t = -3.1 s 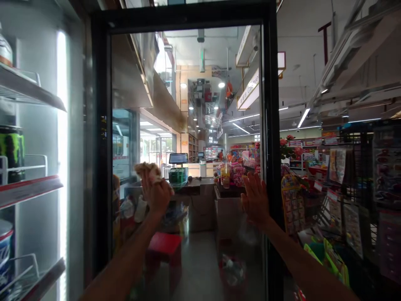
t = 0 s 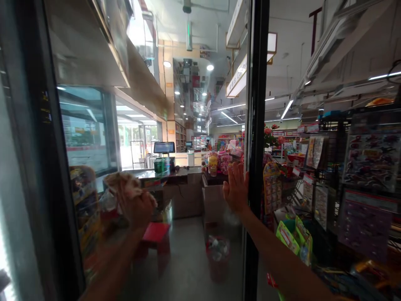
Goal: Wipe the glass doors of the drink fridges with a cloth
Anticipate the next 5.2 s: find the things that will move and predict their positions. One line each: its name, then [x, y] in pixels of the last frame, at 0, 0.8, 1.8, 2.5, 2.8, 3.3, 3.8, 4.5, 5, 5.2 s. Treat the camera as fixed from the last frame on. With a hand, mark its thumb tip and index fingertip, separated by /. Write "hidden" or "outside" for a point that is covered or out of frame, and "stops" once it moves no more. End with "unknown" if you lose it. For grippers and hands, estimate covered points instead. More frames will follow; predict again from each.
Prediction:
crumpled beige cloth: [125, 187] [190, 178] [161, 165] [196, 158] [203, 135] [149, 123] [105, 164] [160, 166] [191, 166] [150, 164]
left hand: [157, 191]/[150, 176] [189, 190]/[191, 176] [177, 183]/[178, 168] [192, 168]/[198, 154] [205, 149]/[210, 136] [170, 135]/[161, 119] [136, 165]/[124, 152] [166, 181]/[165, 167] [184, 180]/[189, 167] [159, 178]/[156, 163]

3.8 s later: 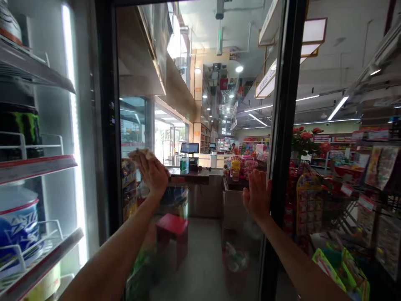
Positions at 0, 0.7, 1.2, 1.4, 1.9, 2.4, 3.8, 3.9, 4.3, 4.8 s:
crumpled beige cloth: [145, 161] [185, 166] [213, 170] [177, 163] [196, 186] [195, 183] [192, 198] [149, 189] [209, 200] [159, 205]
left hand: [167, 163]/[158, 151] [189, 180]/[190, 167] [206, 181]/[211, 169] [183, 177]/[182, 163] [191, 198]/[194, 185] [190, 193]/[193, 180] [187, 208]/[193, 199] [164, 200]/[163, 189] [207, 213]/[213, 203] [188, 216]/[186, 205]

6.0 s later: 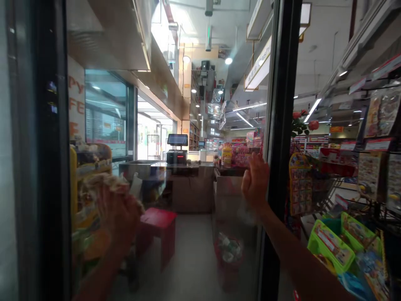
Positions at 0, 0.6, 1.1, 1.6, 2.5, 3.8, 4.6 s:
crumpled beige cloth: [108, 191] [117, 216] [235, 213] [247, 158] [203, 181] [223, 256] [219, 273]
left hand: [131, 200]/[117, 184] [142, 214]/[130, 198] [234, 225]/[240, 215] [250, 172]/[252, 156] [217, 194]/[213, 177] [222, 272]/[229, 258] [210, 290]/[220, 277]
right hand: [247, 173]/[249, 156] [244, 200]/[249, 183] [255, 197]/[266, 187] [265, 209]/[269, 198] [275, 220]/[274, 206] [247, 236]/[249, 219] [248, 236]/[250, 219]

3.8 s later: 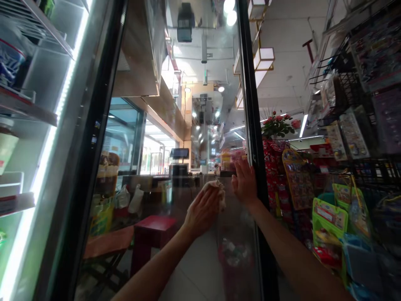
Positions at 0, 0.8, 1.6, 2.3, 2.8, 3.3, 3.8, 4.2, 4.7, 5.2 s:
crumpled beige cloth: [215, 193] [213, 212] [114, 221] [120, 192] [141, 170] [165, 165] [150, 154] [217, 181] [161, 168] [102, 180]
left hand: [215, 207]/[220, 193] [206, 226]/[214, 213] [132, 224]/[118, 212] [141, 194]/[133, 183] [158, 180]/[151, 167] [181, 177]/[175, 164] [163, 164]/[159, 152] [215, 192]/[220, 181] [172, 182]/[171, 169] [120, 179]/[113, 166]
right hand: [234, 177]/[234, 162] [235, 177]/[235, 163] [223, 182]/[226, 169] [212, 193]/[212, 178] [226, 191]/[227, 177] stops

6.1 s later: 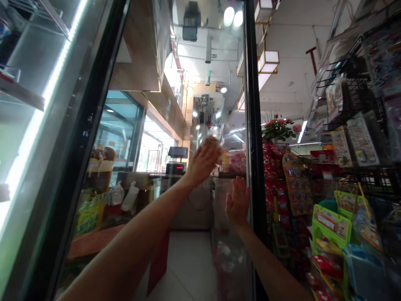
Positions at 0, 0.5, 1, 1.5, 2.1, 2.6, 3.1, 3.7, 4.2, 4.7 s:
crumpled beige cloth: [212, 149] [153, 133] [112, 144] [220, 165] [230, 163] [224, 158] [179, 136] [143, 136] [185, 130] [165, 141]
left hand: [212, 161]/[218, 150] [165, 139]/[158, 128] [132, 153]/[123, 137] [218, 175]/[228, 167] [226, 168]/[236, 162] [219, 167]/[229, 158] [189, 153]/[193, 142] [159, 144]/[148, 129] [186, 142]/[190, 130] [168, 155]/[173, 142]

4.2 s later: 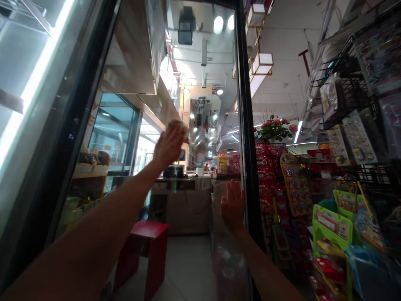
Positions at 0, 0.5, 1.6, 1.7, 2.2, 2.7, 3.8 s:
crumpled beige cloth: [177, 131] [156, 144] [204, 202] [175, 187] [214, 227] [184, 210] [80, 214]
left hand: [179, 144]/[183, 131] [160, 159]/[165, 144] [200, 213]/[210, 203] [175, 202]/[183, 188] [211, 248]/[221, 233] [185, 231]/[191, 214] [108, 216]/[94, 201]

